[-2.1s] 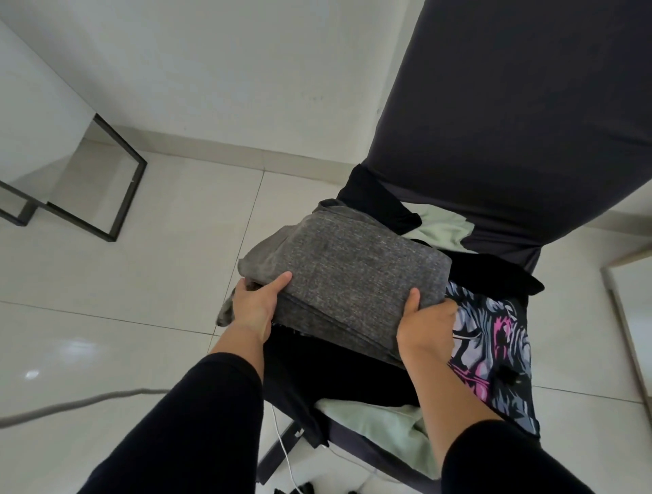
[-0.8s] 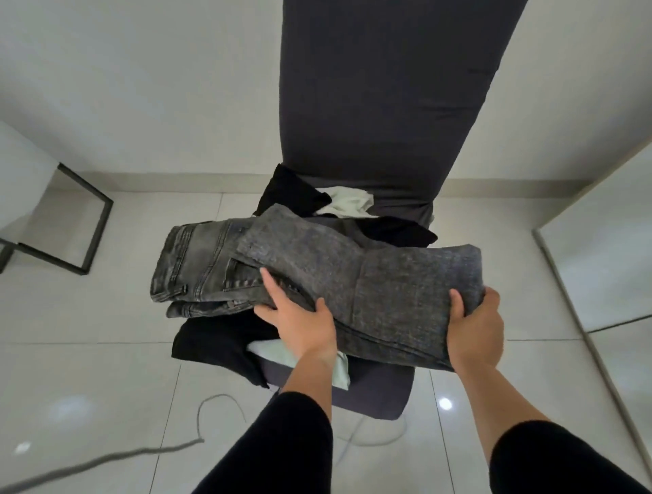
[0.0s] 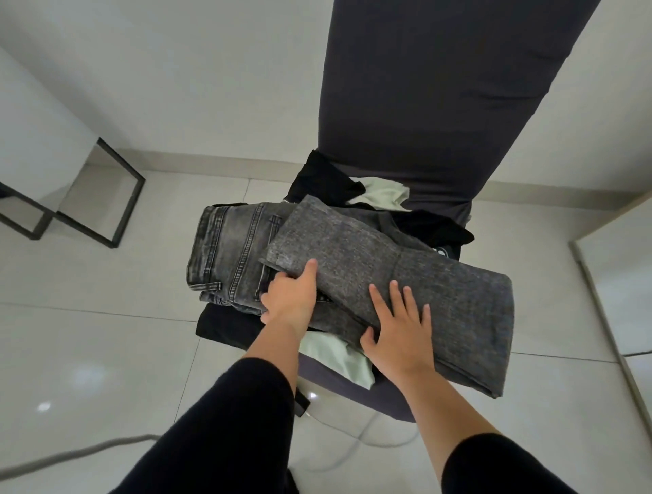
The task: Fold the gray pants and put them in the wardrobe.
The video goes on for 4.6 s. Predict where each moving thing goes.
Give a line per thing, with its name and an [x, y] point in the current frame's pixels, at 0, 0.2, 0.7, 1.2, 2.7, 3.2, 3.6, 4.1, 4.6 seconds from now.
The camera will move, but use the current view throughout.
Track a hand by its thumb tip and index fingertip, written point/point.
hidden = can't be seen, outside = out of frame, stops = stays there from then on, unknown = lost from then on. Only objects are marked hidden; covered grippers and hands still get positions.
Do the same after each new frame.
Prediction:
gray denim pants: [346, 275] [347, 272] [331, 268] [337, 274] [264, 234] [266, 242] [280, 253] [274, 262] [269, 236]
left hand: [311, 258]/[296, 277] [313, 243]/[297, 247] [247, 253]/[227, 258] [341, 289]/[335, 258] [206, 231]/[221, 247] [252, 238]/[243, 202] [240, 226]/[231, 214] [226, 243]/[229, 277] [218, 188]/[210, 222]
right hand: [369, 323]/[376, 279] [404, 329]/[399, 276] [365, 323]/[361, 266] [413, 351]/[429, 298] [223, 246]/[213, 232] [270, 265]/[287, 235] [274, 263]/[294, 236] [314, 278]/[342, 267] [330, 250]/[341, 282]

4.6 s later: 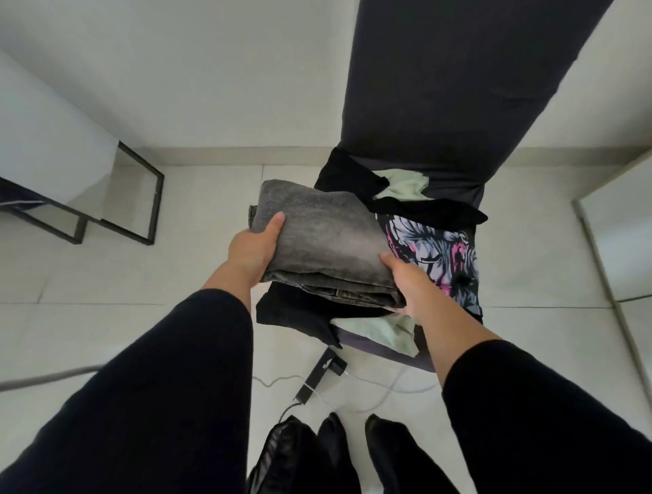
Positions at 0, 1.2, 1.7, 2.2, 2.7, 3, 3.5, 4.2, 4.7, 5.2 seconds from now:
gray denim pants: [324, 242] hidden hidden outside outside outside outside outside outside outside

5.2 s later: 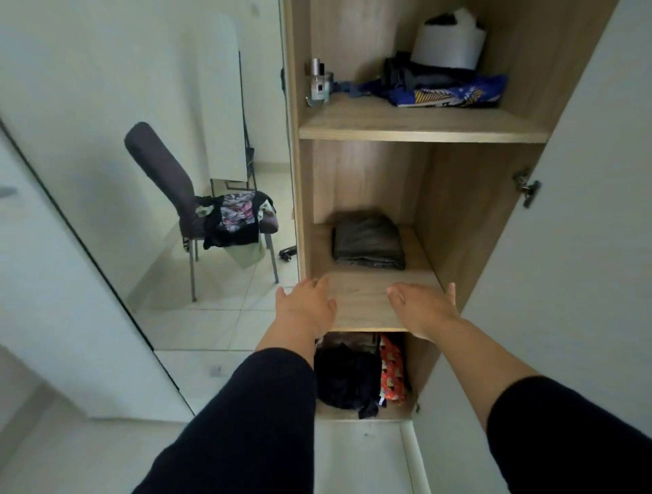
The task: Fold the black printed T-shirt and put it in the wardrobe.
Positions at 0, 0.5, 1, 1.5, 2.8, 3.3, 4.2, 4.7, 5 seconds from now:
left hand: [333, 294]/[327, 269] outside/[178, 462] unknown
right hand: [395, 283]/[392, 288] [289, 428]/[287, 414] outside unknown

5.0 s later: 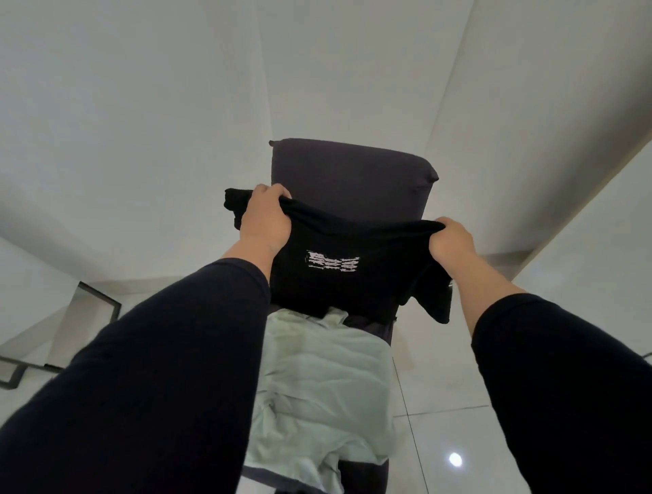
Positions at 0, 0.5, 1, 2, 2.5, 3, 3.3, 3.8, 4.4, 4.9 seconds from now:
black T-shirt with cat print: [341, 263] [320, 341] [312, 368] [304, 365] [310, 361] [306, 368] [304, 362] [299, 369] [296, 372] [306, 367]
left hand: [273, 212]/[290, 199] [273, 358]/[285, 342] [254, 428]/[267, 409] [251, 367]/[252, 373] [240, 384]/[241, 375] [238, 377]/[236, 381] [242, 366]/[244, 366] [235, 396]/[229, 396] [244, 368]/[248, 381] [255, 367]/[253, 352]
right hand: [445, 238]/[426, 229] [401, 349]/[384, 335] [325, 425]/[326, 393] [304, 382]/[310, 372] [320, 389]/[322, 369] [309, 384]/[313, 370] [317, 362]/[320, 350] [284, 379]/[275, 359] [283, 391]/[275, 381] [303, 405]/[275, 386]

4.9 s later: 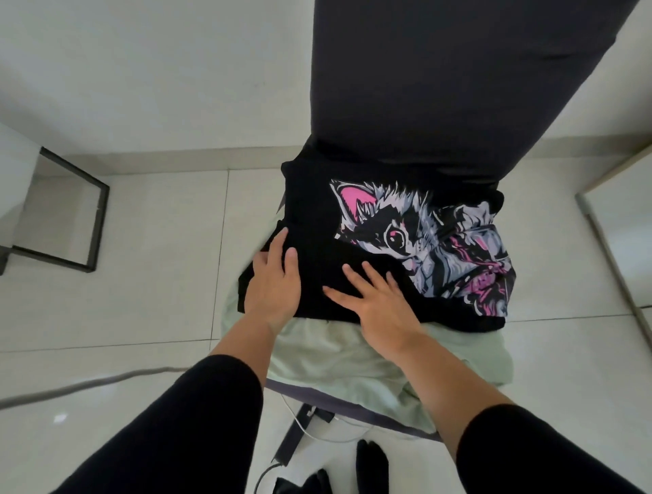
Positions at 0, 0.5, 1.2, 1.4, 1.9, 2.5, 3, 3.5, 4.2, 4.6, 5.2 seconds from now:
black T-shirt with cat print: [385, 244] [386, 243] [387, 248] [396, 250] [412, 248] [422, 255] [401, 249] [390, 238] [390, 248] [386, 251] [381, 258]
left hand: [291, 246]/[286, 226] [272, 283]/[280, 260] [458, 301]/[480, 277] [507, 299]/[512, 295] [545, 278]/[527, 275] [566, 295]/[554, 294] [511, 271]/[517, 266] [449, 263]/[440, 267] [297, 294]/[278, 270] [279, 277]/[259, 279] [239, 316]/[234, 322]
right hand: [364, 306]/[323, 276] [392, 300]/[367, 250] [479, 330]/[499, 299] [508, 327]/[521, 310] [565, 316]/[551, 302] [634, 325]/[612, 324] [538, 317]/[522, 304] [500, 280]/[493, 272] [420, 331]/[410, 295] [377, 318]/[379, 271] [488, 348]/[489, 298]

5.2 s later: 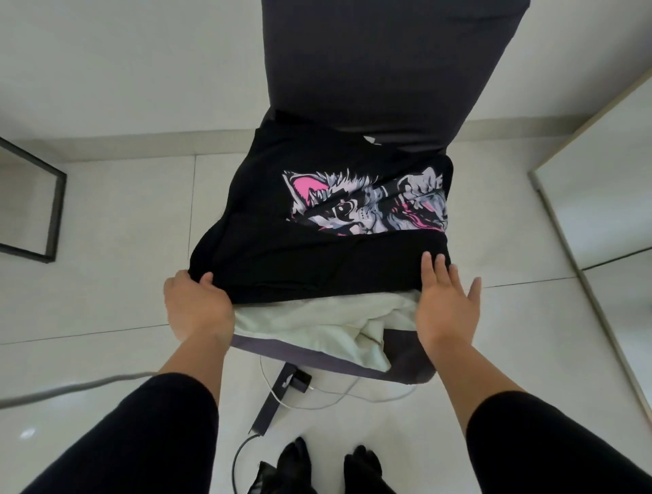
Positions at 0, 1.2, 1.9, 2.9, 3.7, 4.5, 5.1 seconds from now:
black T-shirt with cat print: [336, 214] [336, 235] [341, 245] [336, 234] [329, 255] [336, 245] [316, 242]
left hand: [201, 274]/[197, 282] [269, 256]/[262, 231] [278, 156]/[265, 146] [244, 124]/[245, 132] [255, 214]/[256, 240] [237, 190]/[254, 181] [215, 190]/[201, 186]
right hand: [436, 292]/[436, 247] [357, 265]/[362, 262] [357, 149]/[367, 146] [353, 127]/[353, 116] [347, 199]/[352, 222] [259, 196]/[260, 199] [229, 204]/[230, 209]

